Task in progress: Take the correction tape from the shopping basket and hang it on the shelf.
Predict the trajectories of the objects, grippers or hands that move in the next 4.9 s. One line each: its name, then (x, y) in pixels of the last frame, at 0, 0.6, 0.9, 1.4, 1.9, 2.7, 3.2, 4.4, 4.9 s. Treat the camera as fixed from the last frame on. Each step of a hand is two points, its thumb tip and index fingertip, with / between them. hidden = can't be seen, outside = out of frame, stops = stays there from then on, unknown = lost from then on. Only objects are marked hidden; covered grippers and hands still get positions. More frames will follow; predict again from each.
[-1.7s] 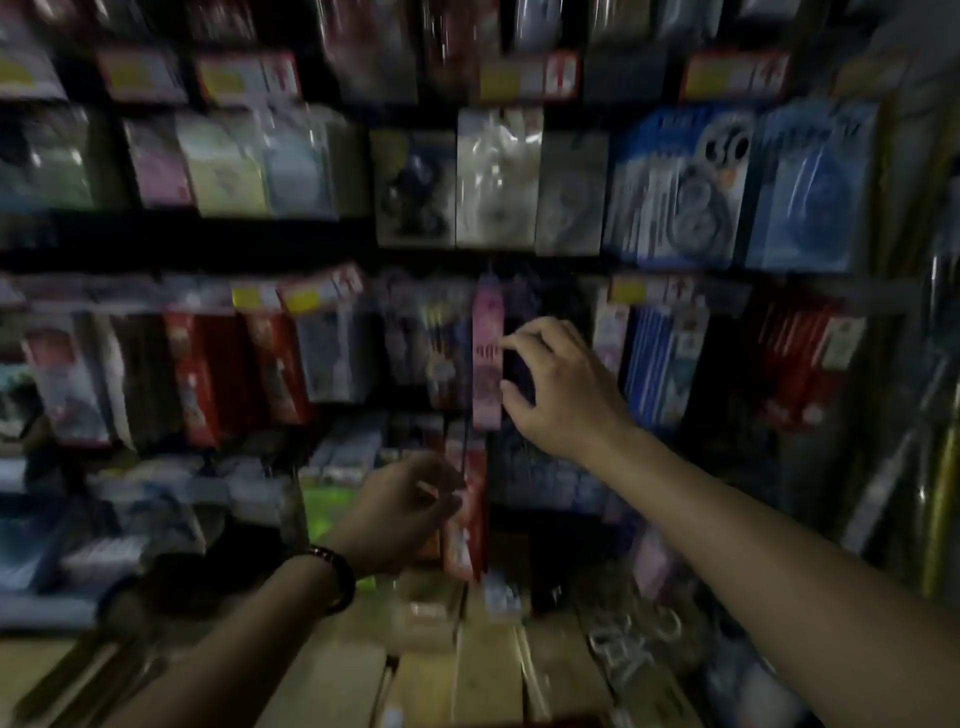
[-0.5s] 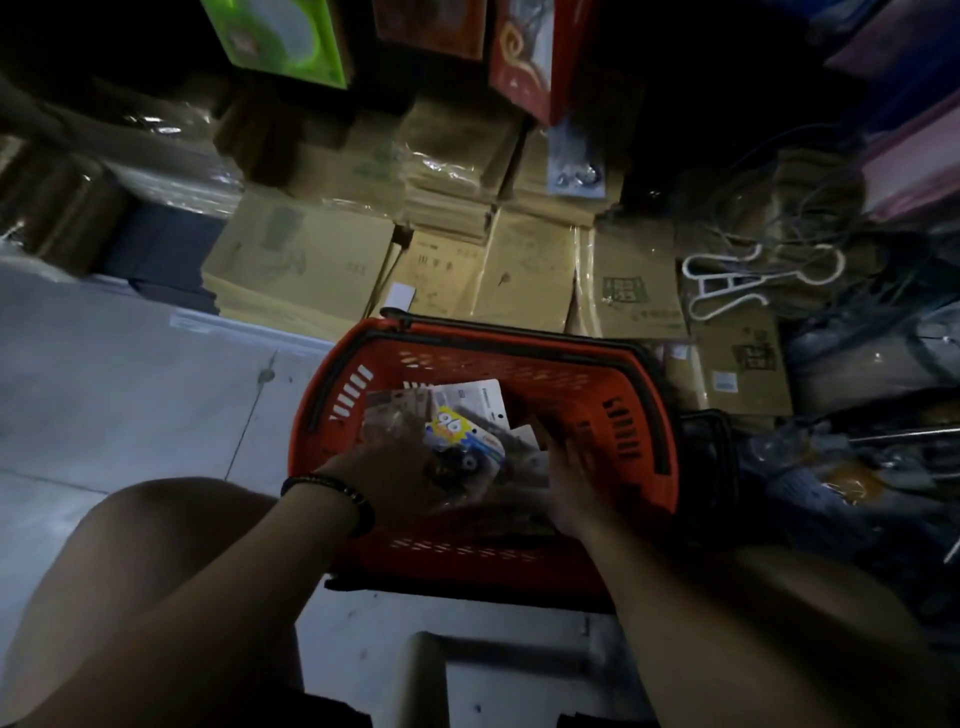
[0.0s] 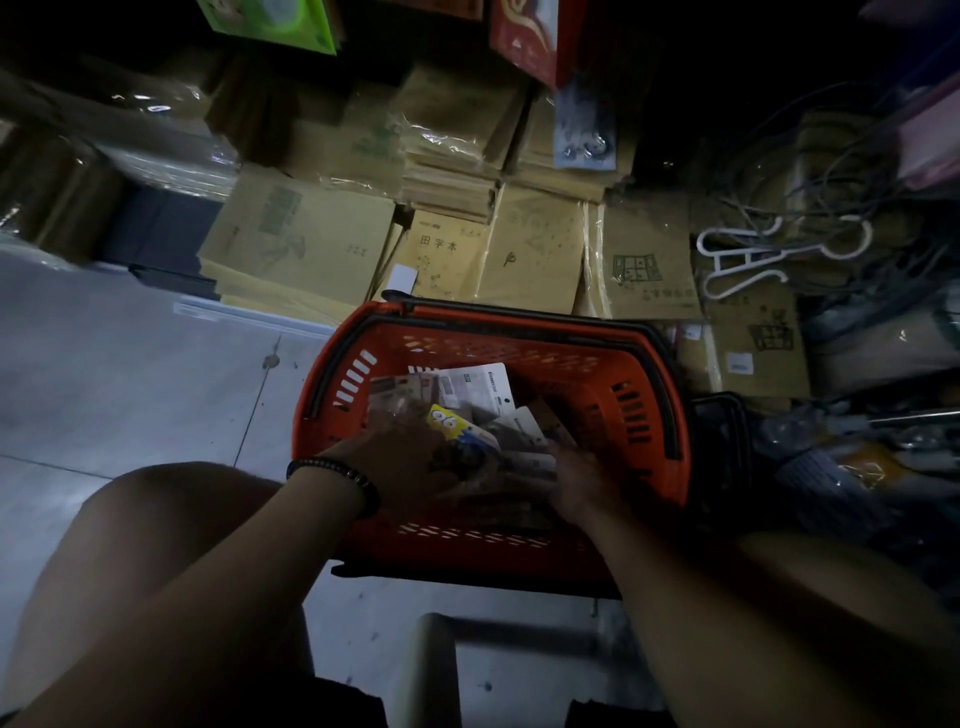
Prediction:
yellow-blue 96 correction tape pack: hidden (532, 404) (471, 458) (494, 449) (327, 379) hidden hidden hidden hidden
white correction tape pack: hidden (525, 425) (509, 480) (613, 392) (638, 369) hidden hidden hidden hidden
left hand: (455, 468)/(451, 453) (440, 404)/(435, 414) (419, 389)/(439, 413) (453, 469)/(475, 407) (342, 430)/(347, 329) unknown
right hand: (545, 479)/(538, 441) (556, 433)/(565, 392) (563, 467)/(524, 420) (589, 415)/(657, 329) (735, 389)/(713, 333) unknown

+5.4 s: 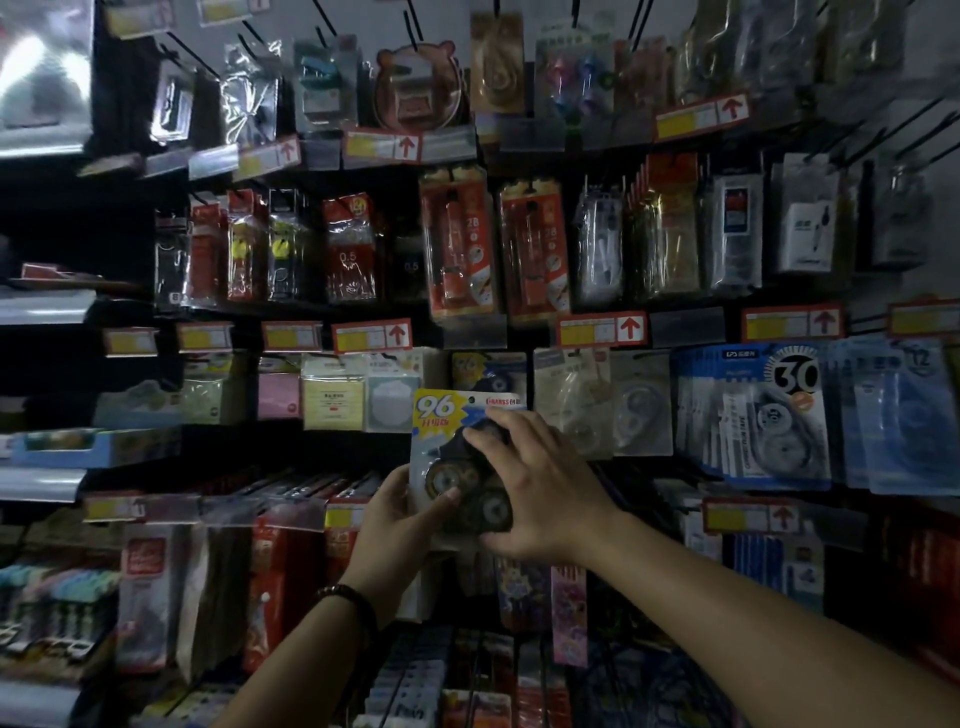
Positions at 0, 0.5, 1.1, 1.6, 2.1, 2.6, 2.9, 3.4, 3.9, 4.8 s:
yellow-blue 96 correction tape pack: (462, 462) (468, 405) (471, 405) (477, 396) stops
left hand: (455, 488)/(440, 464) (435, 512)/(423, 492) (438, 528)/(436, 510) outside outside outside outside outside outside outside
right hand: (474, 537)/(474, 424) (483, 465)/(474, 376) (494, 457)/(480, 390) (512, 686)/(513, 652) outside outside outside outside outside outside

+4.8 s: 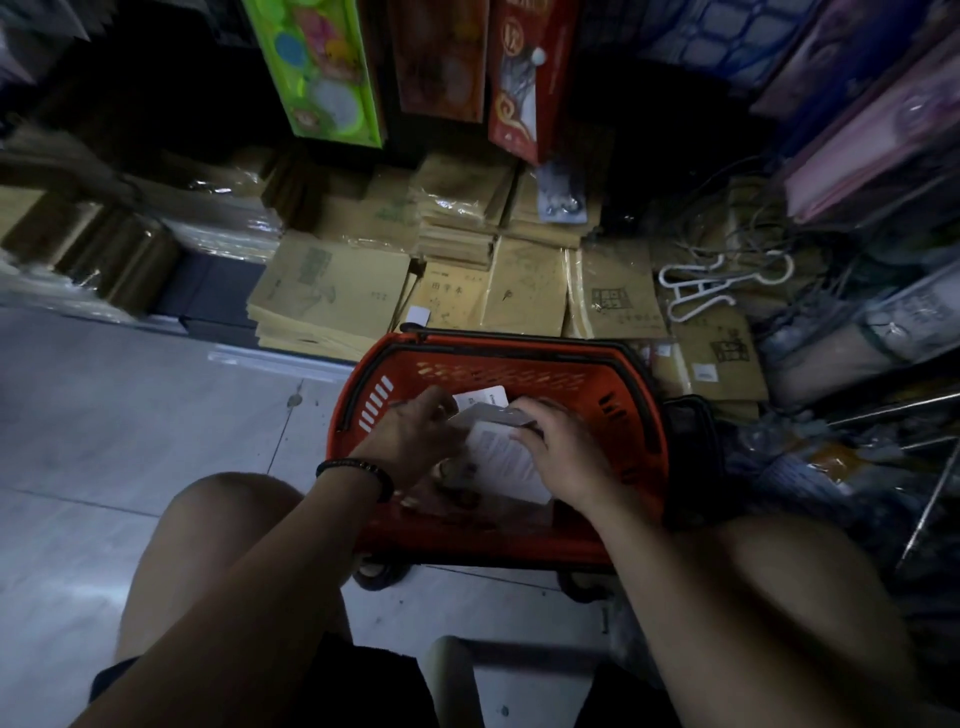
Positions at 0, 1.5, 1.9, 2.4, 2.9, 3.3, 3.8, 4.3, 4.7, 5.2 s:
white correction tape pack: (502, 455) (702, 259) hidden hidden hidden hidden hidden hidden hidden hidden
white correction tape pack: hidden (546, 248) outside hidden hidden hidden hidden hidden hidden hidden
left hand: (464, 437)/(454, 415) (511, 251)/(544, 142) outside/(499, 16) unknown
right hand: (514, 435)/(508, 420) (576, 276)/(576, 209) outside unknown

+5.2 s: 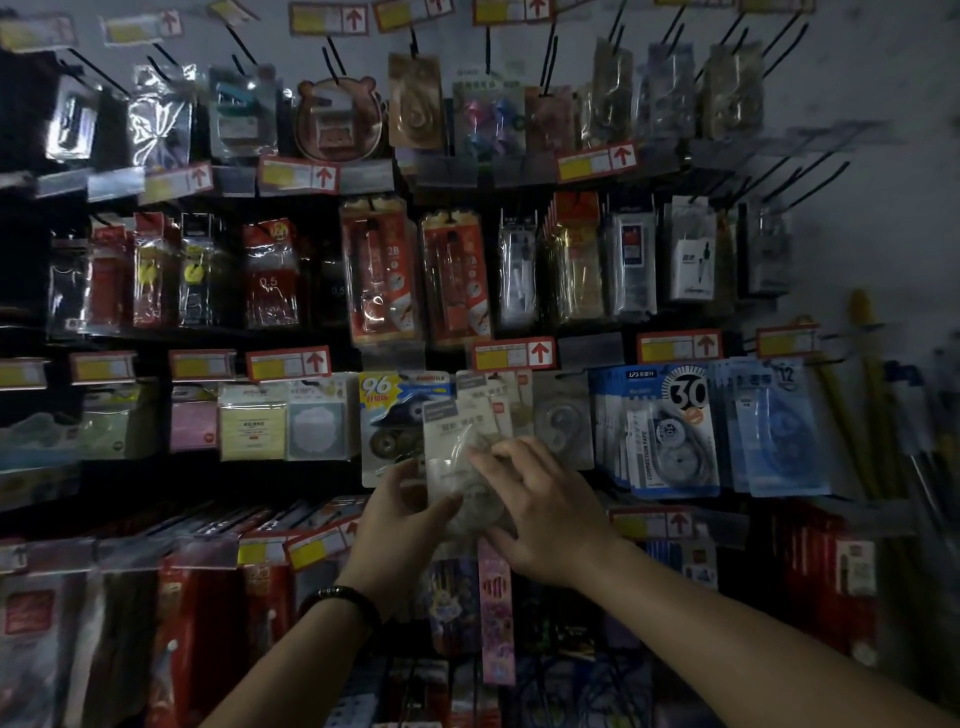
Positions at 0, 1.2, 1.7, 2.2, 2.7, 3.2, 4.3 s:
white correction tape pack: (463, 465) (494, 413) stops
left hand: (454, 492)/(435, 459) (445, 619)/(444, 596) outside outside outside outside outside
right hand: (479, 527)/(474, 444) (500, 504)/(504, 446) outside outside outside outside outside

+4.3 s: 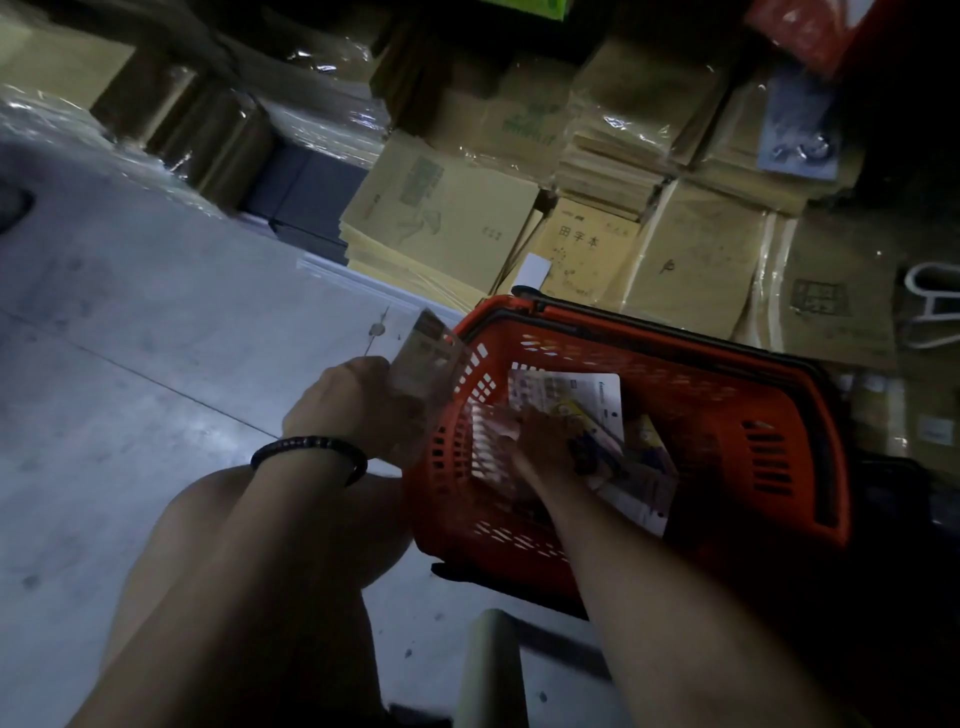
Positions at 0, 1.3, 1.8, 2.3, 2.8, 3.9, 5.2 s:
white correction tape pack: (502, 443) (893, 520) hidden hidden hidden hidden hidden
white correction tape pack: (420, 383) (795, 552) hidden hidden hidden hidden hidden
left hand: (417, 402)/(398, 401) outside/(917, 474) unknown
right hand: (497, 428)/(513, 414) outside/(916, 367) unknown

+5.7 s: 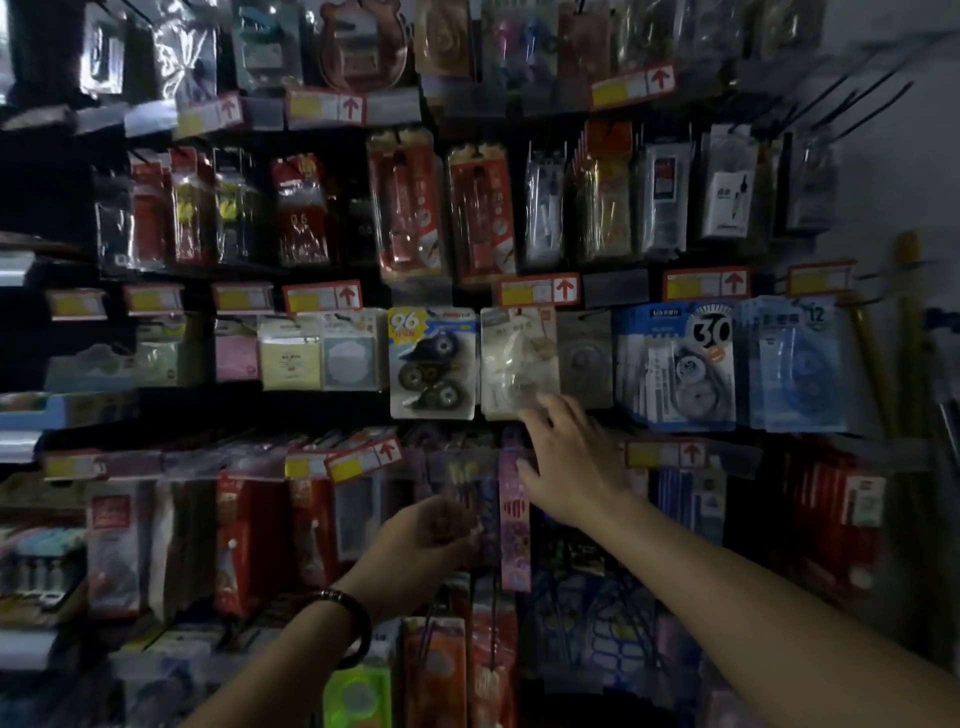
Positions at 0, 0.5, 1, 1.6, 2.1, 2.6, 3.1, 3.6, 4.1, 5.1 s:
yellow-blue 96 correction tape pack: hidden outside outside outside outside outside outside outside outside (350, 559)
yellow-blue 96 correction tape pack: hidden hidden hidden hidden hidden outside outside outside outside (426, 601)
left hand: (474, 538)/(472, 531) outside outside outside outside outside outside outside outside (405, 610)/(391, 563)
right hand: (516, 457)/(522, 408) outside outside outside outside outside outside outside outside (452, 689)/(438, 536)

